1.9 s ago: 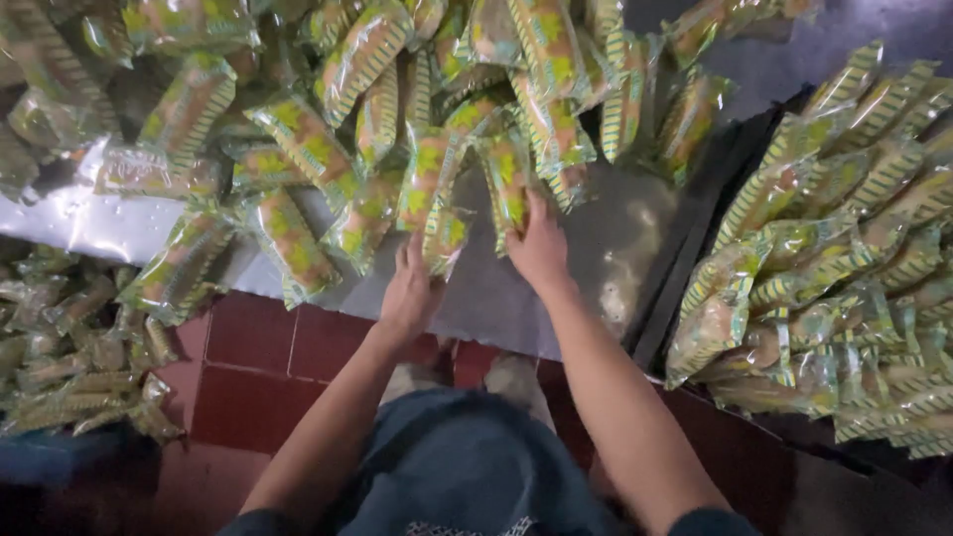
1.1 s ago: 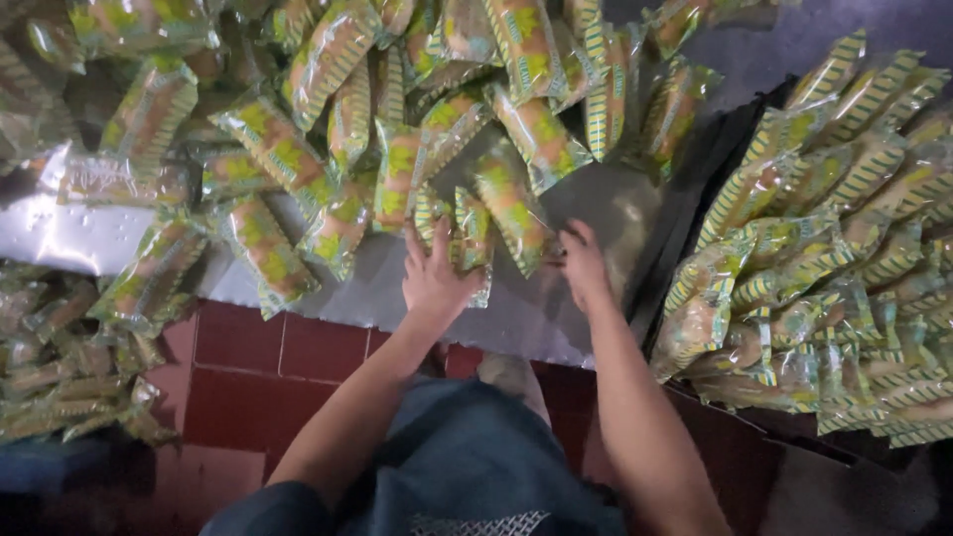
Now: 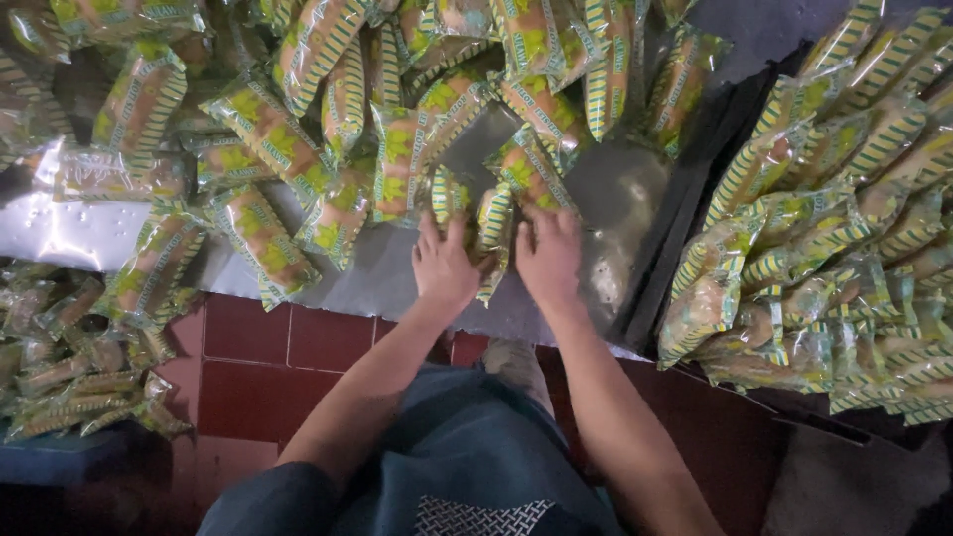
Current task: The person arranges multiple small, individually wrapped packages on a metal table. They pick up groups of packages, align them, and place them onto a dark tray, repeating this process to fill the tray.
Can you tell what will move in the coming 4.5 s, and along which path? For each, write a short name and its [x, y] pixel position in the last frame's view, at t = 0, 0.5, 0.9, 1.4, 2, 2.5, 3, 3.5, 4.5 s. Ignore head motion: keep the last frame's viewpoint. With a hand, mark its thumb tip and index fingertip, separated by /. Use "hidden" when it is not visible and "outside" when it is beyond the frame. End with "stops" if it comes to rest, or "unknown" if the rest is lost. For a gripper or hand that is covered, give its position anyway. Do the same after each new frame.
wrapped bread packet: [448, 201] [431, 189] [430, 190] [442, 186] [439, 174] [434, 171] [437, 175] [444, 171] [446, 173]
wrapped bread packet: [493, 231] [469, 199] [473, 200] [483, 204] [480, 187] [475, 188] [478, 186] [484, 184] [489, 189]
wrapped bread packet: [533, 176] [503, 204] [511, 219] [522, 213] [516, 204] [514, 202] [514, 201] [521, 199] [525, 207]
wrapped bread packet: [542, 116] [542, 116] [539, 108] [562, 202] [551, 216] stops
wrapped bread packet: [605, 71] [605, 71] [605, 71] [605, 71] [618, 52] [631, 16] [583, 159] [588, 175] [609, 185]
left hand: [498, 256]/[464, 215] [509, 227]/[451, 202] [509, 229]/[453, 201] [504, 231]/[461, 200] [525, 222]/[463, 186] [519, 221]/[457, 186] [518, 219]/[461, 187] [534, 221]/[462, 186] [540, 220]/[467, 189]
right hand: [523, 225]/[526, 212] [490, 260]/[509, 222] [551, 157]/[560, 115] [533, 240]/[578, 219] [586, 124]/[614, 110] [635, 71]/[648, 50] [560, 205]/[570, 207] [708, 329]/[725, 310] [597, 212]/[629, 196]

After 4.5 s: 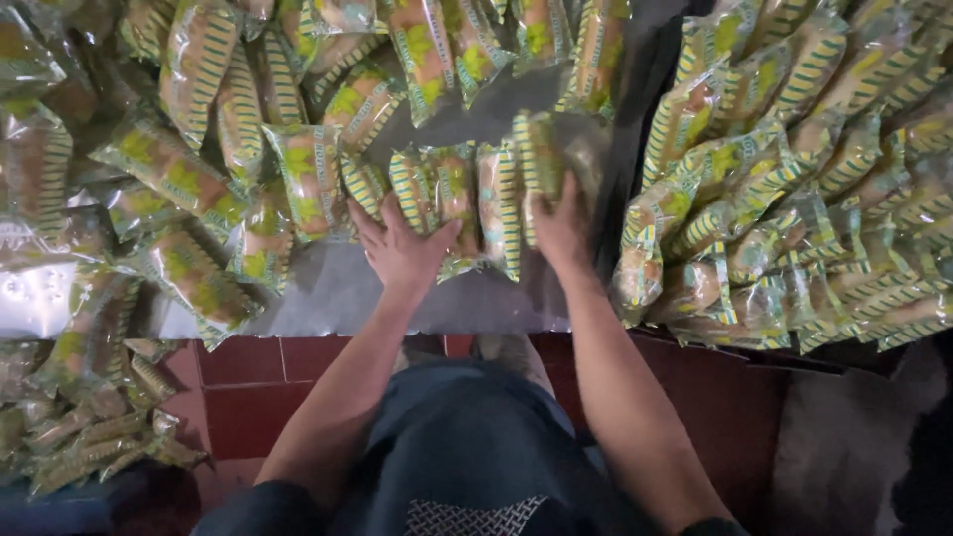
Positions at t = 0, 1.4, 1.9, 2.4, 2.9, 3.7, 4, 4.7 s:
wrapped bread packet: [363, 186] [337, 250] [739, 439] [940, 432] outside [944, 413] [899, 342] [849, 309]
wrapped bread packet: [412, 194] [392, 307] [750, 483] [881, 469] [898, 456] [899, 451] [879, 377] [866, 339]
wrapped bread packet: [454, 205] [462, 324] [818, 511] outside outside outside outside [951, 352]
wrapped bread packet: [500, 208] [508, 310] [845, 478] outside outside outside outside [950, 330]
wrapped bread packet: [539, 167] [579, 311] [897, 473] outside outside outside outside outside
left hand: [469, 218]/[393, 196] [422, 360]/[314, 295] outside/[728, 466] outside/[899, 442] outside/[920, 441] [929, 505]/[917, 439] [901, 430]/[900, 389] [870, 391]/[857, 342]
right hand: [533, 196]/[565, 173] [506, 377]/[557, 300] outside/[838, 442] outside/[905, 500] [904, 514]/[926, 484] [933, 496]/[947, 467] [923, 415]/outside [897, 389]/outside

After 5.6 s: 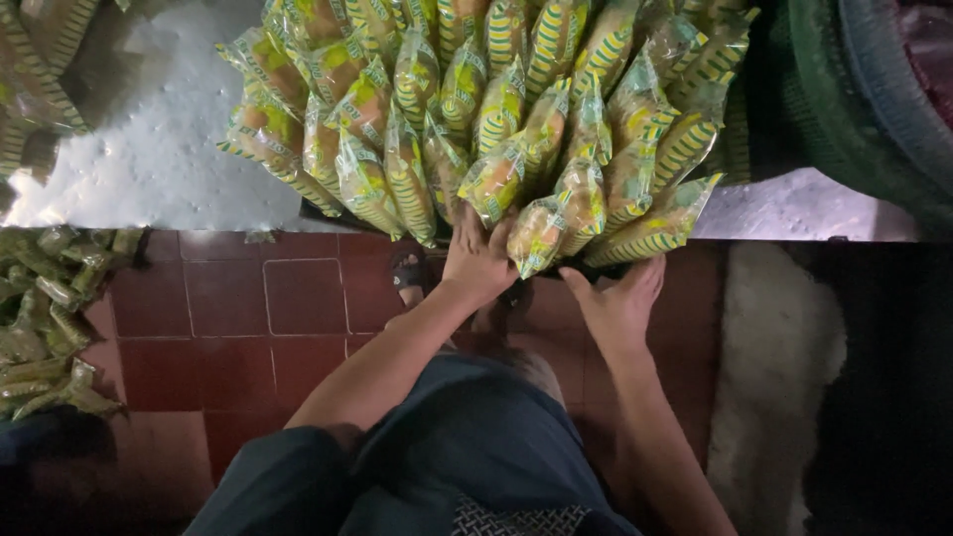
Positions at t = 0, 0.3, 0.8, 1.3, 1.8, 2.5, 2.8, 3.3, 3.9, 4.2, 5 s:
wrapped bread packet: [496, 179] [491, 183] [494, 169] [493, 169] [493, 178] [486, 179] [475, 194] stops
wrapped bread packet: [538, 234] [533, 240] [538, 230] [526, 243] [523, 248] [530, 211] [526, 210] [517, 212] stops
wrapped bread packet: [582, 201] [577, 198] [582, 192] [570, 198] [568, 221] [570, 231] stops
dark tray of packets: [488, 112] [488, 112] [488, 112] [488, 112] [488, 112] [488, 112] [488, 112] [488, 112] [488, 112] [468, 100] [464, 104]
left hand: [515, 253]/[516, 211] [529, 259]/[510, 212] [518, 239]/[515, 193] [515, 242]/[501, 197] [499, 263]/[505, 226] [517, 241]/[507, 212] [527, 270]/[498, 230] [409, 239]/[392, 221] [410, 246]/[398, 237] [416, 250]/[408, 239] [413, 259]/[406, 246]
right hand: [564, 276]/[654, 241] [574, 256]/[657, 235] [582, 259]/[653, 232] [556, 263]/[657, 238] [591, 265]/[653, 247] [604, 269]/[656, 248] [607, 279]/[667, 254] [482, 300]/[488, 269] [508, 294]/[517, 277] [531, 282]/[548, 248] [484, 283]/[498, 249]

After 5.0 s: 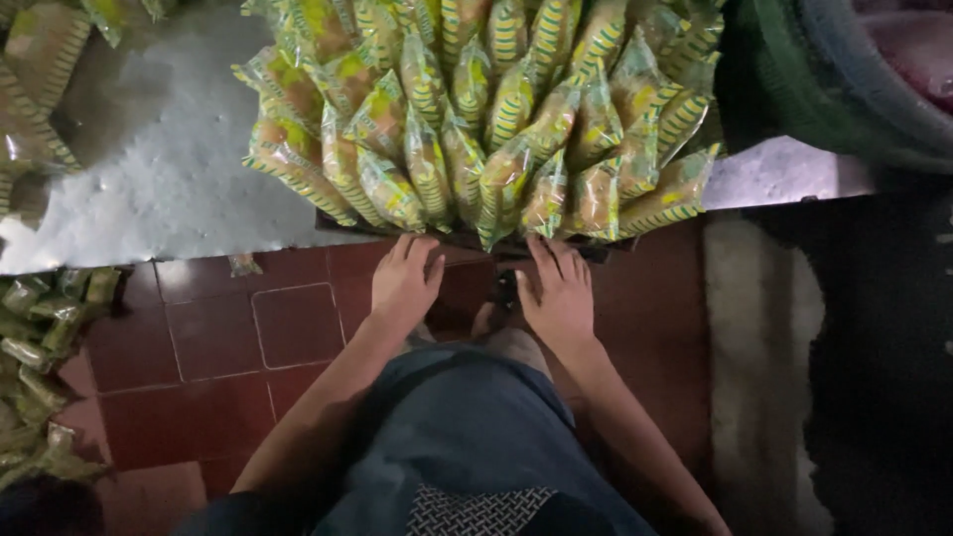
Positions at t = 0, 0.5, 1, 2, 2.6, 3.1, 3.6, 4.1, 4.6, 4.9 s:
dark tray of packets: [479, 107] [492, 91] [504, 89] [497, 79] [492, 76] [486, 67] outside outside outside outside
left hand: [443, 260]/[434, 249] [392, 256]/[384, 239] [317, 273]/[320, 240] [335, 209]/[318, 200] [294, 186]/[296, 165] [239, 155]/[256, 141] outside outside outside outside
right hand: [518, 273]/[529, 237] [447, 247]/[453, 212] [332, 263]/[318, 234] [634, 238]/[634, 234] [603, 279]/[620, 257] [582, 225]/[592, 212] [642, 53]/[638, 50] outside [609, 80]/[596, 76] [451, 67]/[449, 65]

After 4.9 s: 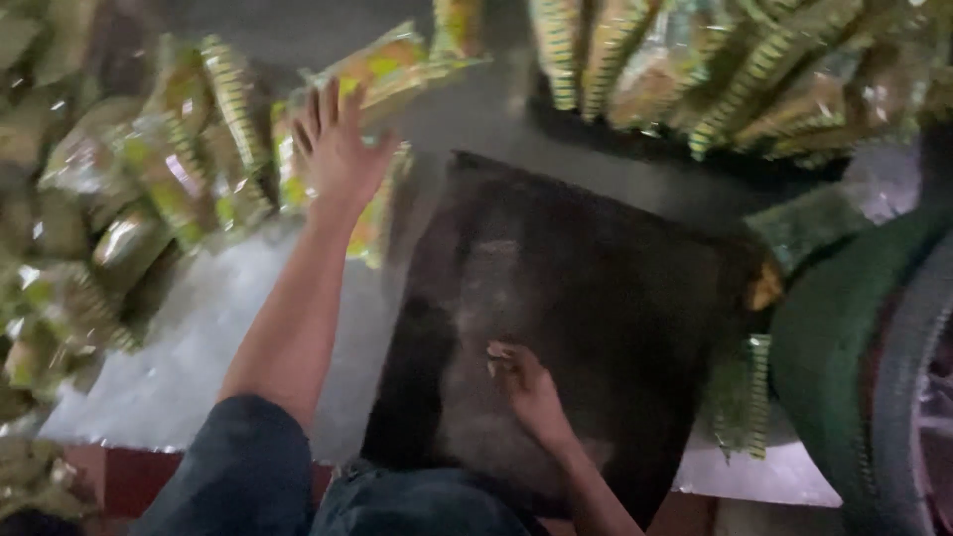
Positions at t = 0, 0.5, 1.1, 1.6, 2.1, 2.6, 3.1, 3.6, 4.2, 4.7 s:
wrapped bread packet: [365, 208] [246, 338] [89, 399] [123, 338] [56, 329] [62, 335] [65, 339] [71, 332] [68, 337] [83, 326]
wrapped bread packet: [372, 71] [372, 71] [249, 264] [247, 345] [193, 312] [185, 322] [187, 334] [178, 315] [168, 323] [166, 330]
wrapped bread packet: hidden [194, 229] [194, 229] [194, 229] [173, 339] [134, 357] [165, 357] [138, 382] [140, 369] [169, 365]
wrapped bread packet: hidden [126, 195] [126, 195] [126, 195] [126, 195] [87, 215] [158, 351] outside outside [55, 391]
wrapped bread packet: hidden hidden [61, 302] [61, 302] [61, 302] [61, 302] [61, 302] [61, 302] [204, 267] [230, 326]
left hand: [396, 138]/[373, 93] [253, 354]/[240, 306] [121, 404]/[78, 356] [188, 375]/[149, 327] [125, 348]/[86, 317] [150, 351]/[93, 320] [124, 350]/[92, 322] [154, 361]/[98, 324] [146, 362]/[93, 327] [151, 379]/[70, 335]
right hand: [495, 363]/[493, 346] [367, 380]/[406, 350] [185, 342]/[179, 289] [235, 351]/[243, 348] [202, 364]/[224, 311] [151, 237]/[154, 179] [215, 372]/[250, 333] [75, 309]/[51, 282] [186, 318]/[218, 280] [172, 380]/[250, 335]

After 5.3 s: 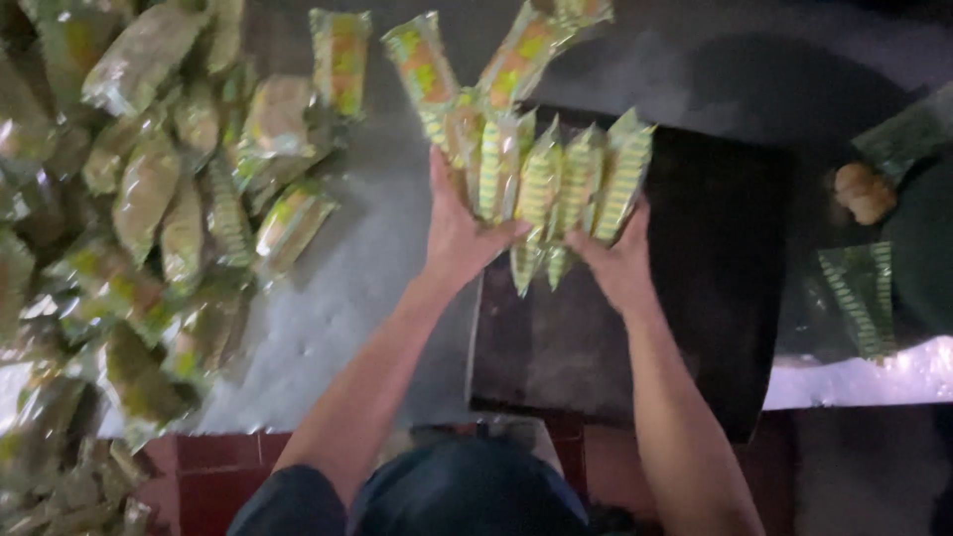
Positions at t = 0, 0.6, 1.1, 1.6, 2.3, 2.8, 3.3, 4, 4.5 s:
wrapped bread packet: [462, 137] [507, 94] [523, 99] [519, 102] [519, 165] [518, 113] [518, 126] stops
wrapped bread packet: [500, 167] [552, 106] [551, 107] [546, 110] [567, 141] [560, 112] stops
wrapped bread packet: [536, 201] [585, 129] [573, 144] [571, 133] [600, 117] stops
wrapped bread packet: [576, 194] [634, 110] [623, 100] [615, 108] [635, 123] stops
wrapped bread packet: [622, 179] [660, 107] [661, 96] [657, 101] [686, 107] [663, 114] [667, 145] stops
wrapped bread packet: [421, 67] [421, 67] [421, 67] [421, 67] [421, 67] [421, 67] [417, 59] [326, 270] [238, 304]
wrapped bread packet: [518, 57] [518, 57] [518, 57] [518, 57] [518, 57] [518, 57] [518, 57] [344, 309] [320, 304]
left hand: [525, 225]/[423, 150] [573, 148]/[514, 94] [548, 170]/[527, 114] [553, 179]/[553, 146] [588, 87]/[586, 48] [576, 83]/[500, 60] [499, 62]/[475, 29] [317, 318]/[304, 291] [230, 303]/[193, 275]
right hand: [565, 235]/[622, 185] [607, 165]/[672, 104] [614, 170]/[684, 114] [578, 210]/[600, 173] [688, 142]/[704, 108] [648, 141]/[687, 117] [665, 175]/[731, 145] [253, 253]/[250, 201] [228, 284]/[229, 249]

